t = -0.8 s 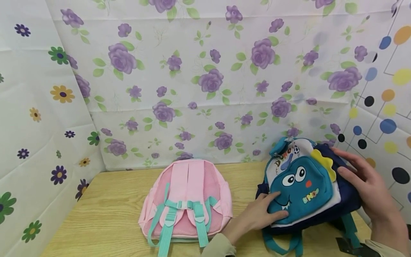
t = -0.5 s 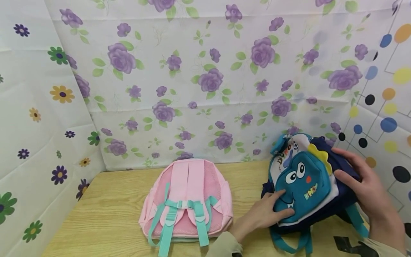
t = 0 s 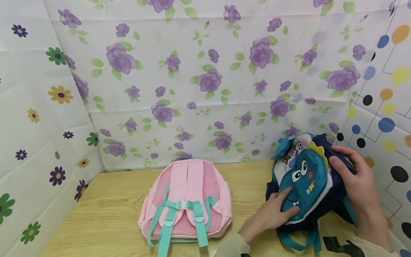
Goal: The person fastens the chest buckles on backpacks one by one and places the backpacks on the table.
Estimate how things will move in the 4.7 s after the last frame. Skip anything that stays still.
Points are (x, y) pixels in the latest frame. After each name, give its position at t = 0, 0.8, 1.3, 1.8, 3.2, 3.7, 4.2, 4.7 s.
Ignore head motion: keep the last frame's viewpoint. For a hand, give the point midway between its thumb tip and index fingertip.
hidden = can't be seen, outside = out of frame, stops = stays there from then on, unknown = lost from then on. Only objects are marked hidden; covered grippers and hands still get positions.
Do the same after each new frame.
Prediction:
navy and teal dinosaur backpack: (311, 183) (314, 180) (317, 180) (313, 181) (301, 180) (291, 180) (280, 183) (276, 185)
left hand: (290, 195) (296, 193) (300, 193) (297, 195) (272, 190) (263, 183) (247, 171) (238, 166)
right hand: (326, 151) (320, 154) (323, 153) (316, 153) (290, 157) (277, 161) (259, 169) (247, 178)

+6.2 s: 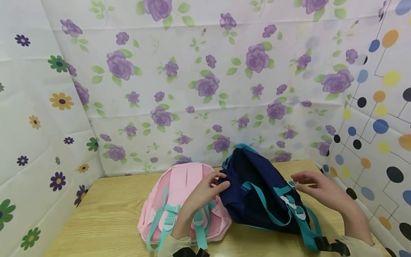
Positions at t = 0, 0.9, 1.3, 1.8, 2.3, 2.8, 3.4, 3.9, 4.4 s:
navy and teal dinosaur backpack: (263, 190) (270, 192) (274, 197) stops
left hand: (225, 179) (233, 190) (237, 200) (236, 198) (248, 196) (267, 189) (280, 186) (287, 185) (291, 190)
right hand: (288, 179) (297, 191) (297, 192) (296, 191) (297, 190) (296, 188) (298, 189) (296, 192) (295, 195)

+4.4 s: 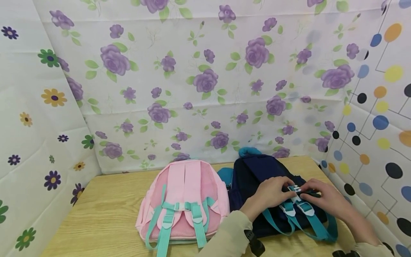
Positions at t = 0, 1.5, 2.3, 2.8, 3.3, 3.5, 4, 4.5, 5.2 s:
left hand: (291, 187) (269, 194) (266, 198) (266, 197) (266, 196) (266, 195) (266, 193) (267, 190) (270, 188)
right hand: (294, 192) (289, 195) (285, 197) (279, 198) (276, 196) (276, 194) (276, 191) (277, 188) (274, 187)

